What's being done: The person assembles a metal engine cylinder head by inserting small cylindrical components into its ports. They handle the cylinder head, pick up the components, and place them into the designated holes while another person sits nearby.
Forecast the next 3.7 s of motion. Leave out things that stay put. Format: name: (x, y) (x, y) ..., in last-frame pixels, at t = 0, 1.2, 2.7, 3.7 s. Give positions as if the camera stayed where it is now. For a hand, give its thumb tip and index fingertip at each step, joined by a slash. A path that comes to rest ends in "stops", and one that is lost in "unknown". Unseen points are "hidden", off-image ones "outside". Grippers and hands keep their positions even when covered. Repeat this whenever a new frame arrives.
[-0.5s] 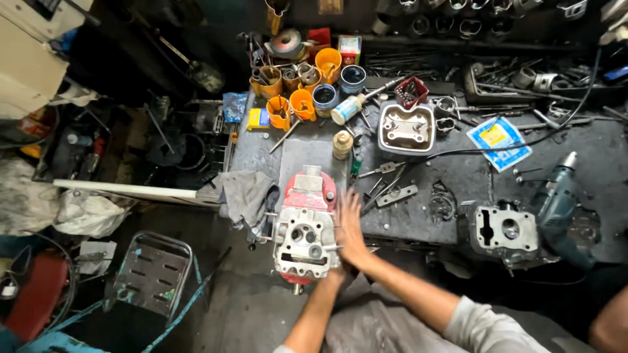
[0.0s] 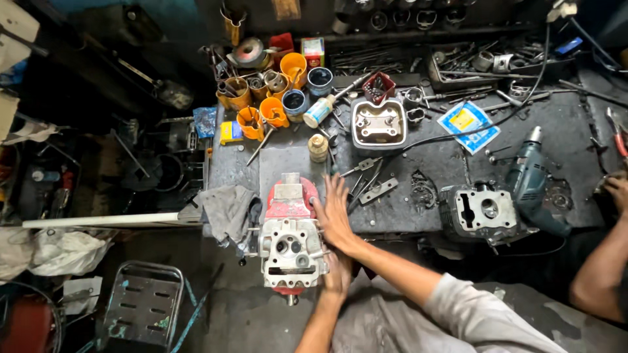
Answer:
thin metal valve stem with tube: (320, 255) (307, 267) (329, 246) (326, 243)
right hand: (316, 210)/(328, 182) (308, 228)/(315, 200) (318, 217)/(325, 189) (321, 230)/(321, 199)

